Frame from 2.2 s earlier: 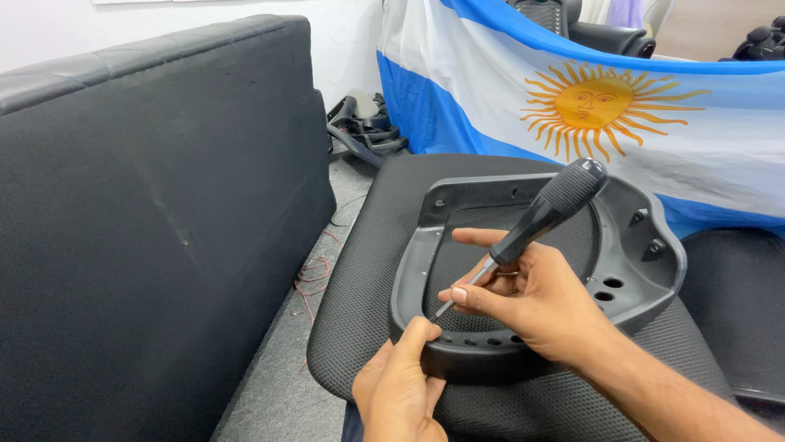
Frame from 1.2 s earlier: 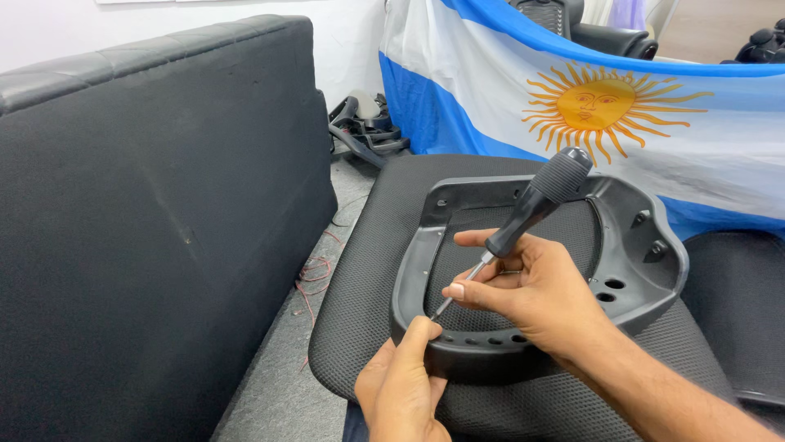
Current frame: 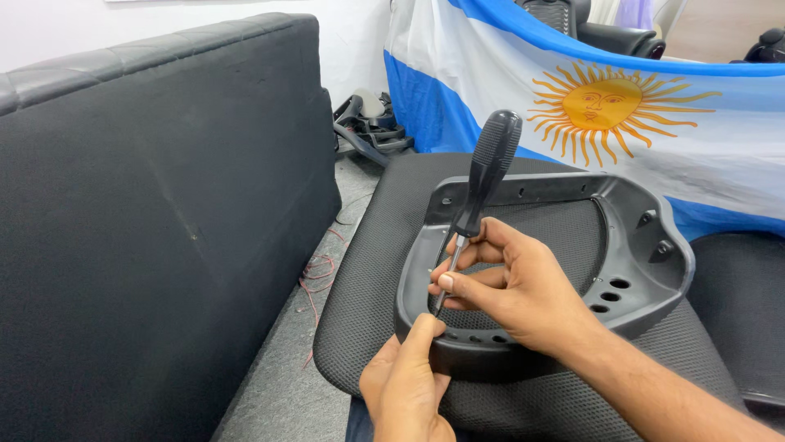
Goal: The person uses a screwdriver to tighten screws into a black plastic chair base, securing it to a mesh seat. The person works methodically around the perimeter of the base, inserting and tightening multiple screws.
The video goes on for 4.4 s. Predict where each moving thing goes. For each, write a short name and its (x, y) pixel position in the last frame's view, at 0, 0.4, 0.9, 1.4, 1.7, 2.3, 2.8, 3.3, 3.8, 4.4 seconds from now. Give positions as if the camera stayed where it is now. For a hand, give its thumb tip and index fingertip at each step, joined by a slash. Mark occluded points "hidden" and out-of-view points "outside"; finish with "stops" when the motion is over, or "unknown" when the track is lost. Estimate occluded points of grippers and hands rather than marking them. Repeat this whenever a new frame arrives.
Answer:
black-handled screwdriver: (473, 214) (476, 215) (469, 213) (469, 217) (474, 215) (474, 214) (473, 217) (468, 214) (465, 213) (456, 215)
right hand: (444, 277)/(449, 255) (444, 280)/(445, 246) (447, 275)/(437, 261) (442, 281)/(442, 279) (444, 275)/(443, 269) (443, 281)/(444, 275) (434, 289)/(448, 276) (442, 278)/(446, 281) (441, 284)/(436, 271) (435, 285)/(434, 274)

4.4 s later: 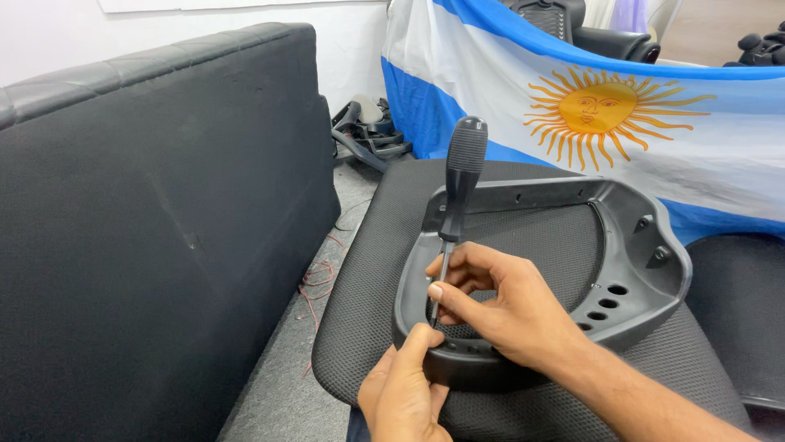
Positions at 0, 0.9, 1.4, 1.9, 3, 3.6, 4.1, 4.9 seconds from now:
black-handled screwdriver: (454, 221) (463, 221) (471, 221) (490, 214) (496, 206) (492, 213) (489, 221) (483, 233)
black plastic chair frame with holes: (534, 277) (536, 277) (535, 277) (534, 272) (522, 259) stops
small silver screw: hidden hidden (432, 321) (439, 304) (443, 299) (439, 305) (437, 323) (434, 332)
left hand: (433, 328)/(432, 330) (434, 325)/(434, 329) (433, 323)/(435, 329) (404, 297)/(435, 329) (423, 318)/(432, 348) (415, 334)/(430, 351) (421, 341)/(423, 361) (420, 328)/(438, 343)
right hand: (433, 292)/(432, 281) (439, 289)/(436, 280) (446, 279)/(443, 272) (461, 261)/(456, 259) (469, 254)/(459, 255) (465, 262)/(456, 263) (465, 276)/(459, 273) (459, 284)/(452, 284)

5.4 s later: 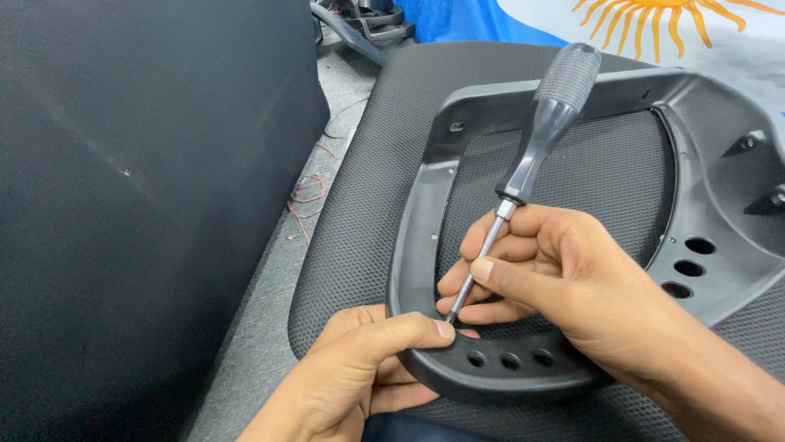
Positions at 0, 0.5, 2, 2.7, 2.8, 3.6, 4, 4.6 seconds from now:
black plastic chair frame with holes: (581, 230) (583, 230) (586, 239) stops
left hand: (439, 319)/(455, 341) (448, 316)/(460, 347) (440, 315)/(439, 342) (439, 328)/(445, 341) (438, 328)/(444, 340) (438, 302)/(437, 338) (437, 314)/(437, 343) (441, 318)/(441, 339)
right hand: (480, 263)/(468, 255) (482, 263)/(467, 254) (475, 268)/(462, 252) (466, 273)/(459, 263) (466, 274)/(460, 263) (460, 276)/(455, 269) (461, 282)/(459, 262) (449, 287)/(464, 279)

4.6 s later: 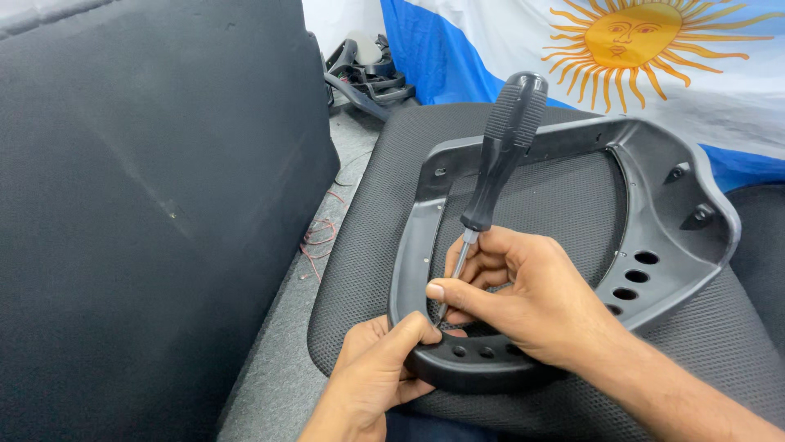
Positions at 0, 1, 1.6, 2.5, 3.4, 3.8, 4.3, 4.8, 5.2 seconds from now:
black-handled screwdriver: (483, 203) (476, 201) (486, 203) (489, 208) (481, 211) (514, 222) (502, 217) stops
left hand: (434, 319)/(435, 339) (419, 304)/(432, 340) (421, 303)/(436, 336) (421, 307)/(442, 333) (420, 300)/(433, 333) (415, 293)/(437, 330) (420, 295)/(434, 330) stops
right hand: (438, 289)/(452, 284) (438, 296)/(452, 299) (443, 283)/(430, 274) (443, 299)/(431, 277) (443, 301)/(434, 277) (455, 301)/(440, 293) (436, 295)/(426, 273) (452, 293)/(443, 287) (444, 296)/(435, 268)

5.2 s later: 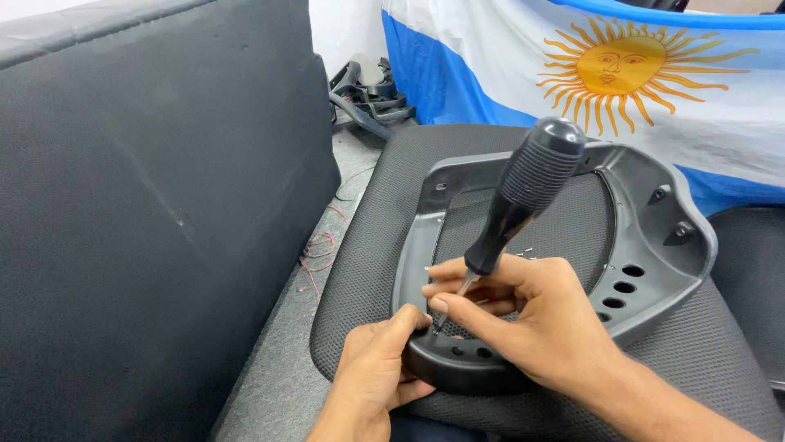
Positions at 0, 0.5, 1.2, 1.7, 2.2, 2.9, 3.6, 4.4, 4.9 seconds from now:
black-handled screwdriver: (497, 230) (490, 235) (510, 219) (526, 233) (531, 236) (524, 235) (491, 239) (477, 230) (485, 230)
left hand: (421, 306)/(433, 340) (420, 311)/(431, 343) (423, 310)/(431, 343) (416, 296)/(438, 339) (416, 296)/(437, 340) (417, 298)/(437, 341) (420, 300)/(438, 342) (473, 279)/(463, 253) (398, 271)/(377, 281)
right hand: (444, 301)/(436, 275) (454, 305)/(444, 295) (460, 282)/(456, 280) (463, 293)/(457, 293) (463, 295)/(455, 287) (460, 297)/(461, 292) (442, 308)/(444, 302) (464, 310)/(443, 284) (494, 245)/(473, 185)

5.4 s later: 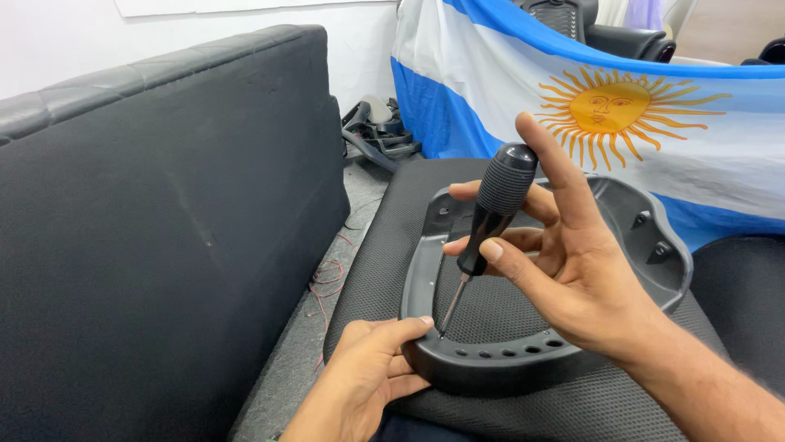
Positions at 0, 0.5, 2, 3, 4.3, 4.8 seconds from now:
black-handled screwdriver: (482, 237) (478, 243) (485, 242) (481, 253) stops
left hand: (417, 314)/(415, 338) (426, 327)/(423, 343) (423, 306)/(436, 328) (408, 297)/(429, 326) (407, 305)/(426, 330) (408, 302)/(435, 331)
right hand: (492, 254)/(531, 123) (477, 252)/(516, 145) (511, 229)/(508, 140) (476, 245)/(502, 149) (482, 268)/(491, 169) (487, 258)/(492, 161)

